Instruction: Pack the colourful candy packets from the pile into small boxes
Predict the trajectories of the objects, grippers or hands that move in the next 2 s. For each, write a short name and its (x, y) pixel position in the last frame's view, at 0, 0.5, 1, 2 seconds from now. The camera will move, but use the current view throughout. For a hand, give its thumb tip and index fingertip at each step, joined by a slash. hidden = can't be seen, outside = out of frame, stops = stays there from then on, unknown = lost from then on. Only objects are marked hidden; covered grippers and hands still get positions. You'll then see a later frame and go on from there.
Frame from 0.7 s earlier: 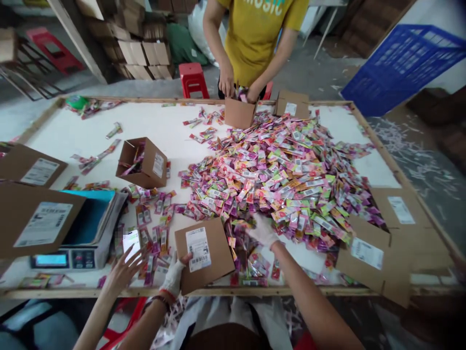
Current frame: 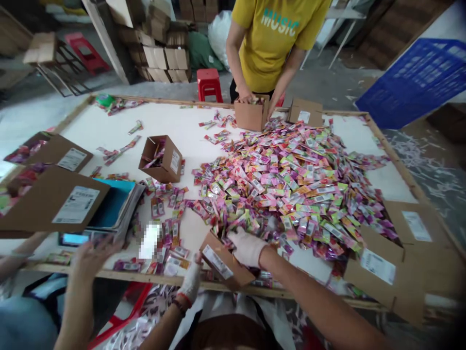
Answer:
small cardboard box with white label: hidden (227, 272) (207, 268) (207, 268)
right hand: (233, 252)/(228, 240) (257, 275)/(250, 258) unknown

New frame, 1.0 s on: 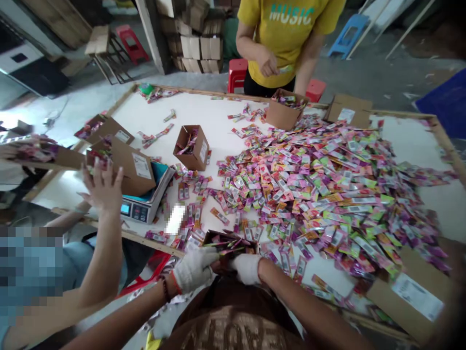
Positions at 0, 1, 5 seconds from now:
left hand: (216, 262)/(217, 264) (205, 243)/(203, 230) (184, 183)/(193, 190)

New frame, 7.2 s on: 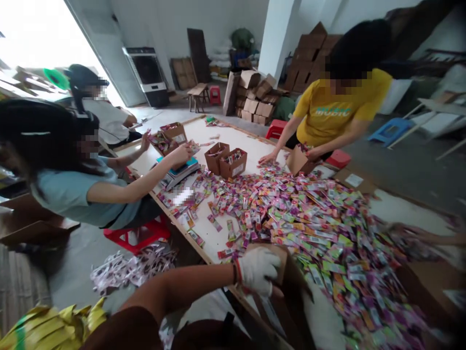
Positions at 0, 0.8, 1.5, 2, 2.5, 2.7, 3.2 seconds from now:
small cardboard box with white label: (280, 294) (276, 282) (268, 281) (238, 247) (219, 225) (221, 223) (213, 223)
left hand: (279, 307)/(267, 281) (264, 288)/(274, 263) (264, 307)/(271, 271) unknown
right hand: (303, 288)/(300, 283) (281, 297)/(283, 294) (272, 275)/(266, 271) (288, 269)/(291, 275) (268, 248)/(280, 253) (246, 238)/(245, 236) (240, 233)/(246, 222)

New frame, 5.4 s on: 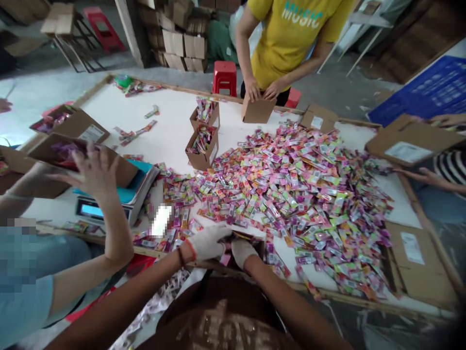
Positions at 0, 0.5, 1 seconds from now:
small cardboard box with white label: (244, 249) (236, 254) (243, 252)
right hand: (236, 250)/(231, 250) (262, 252)/(264, 237) (273, 241)/(270, 234)

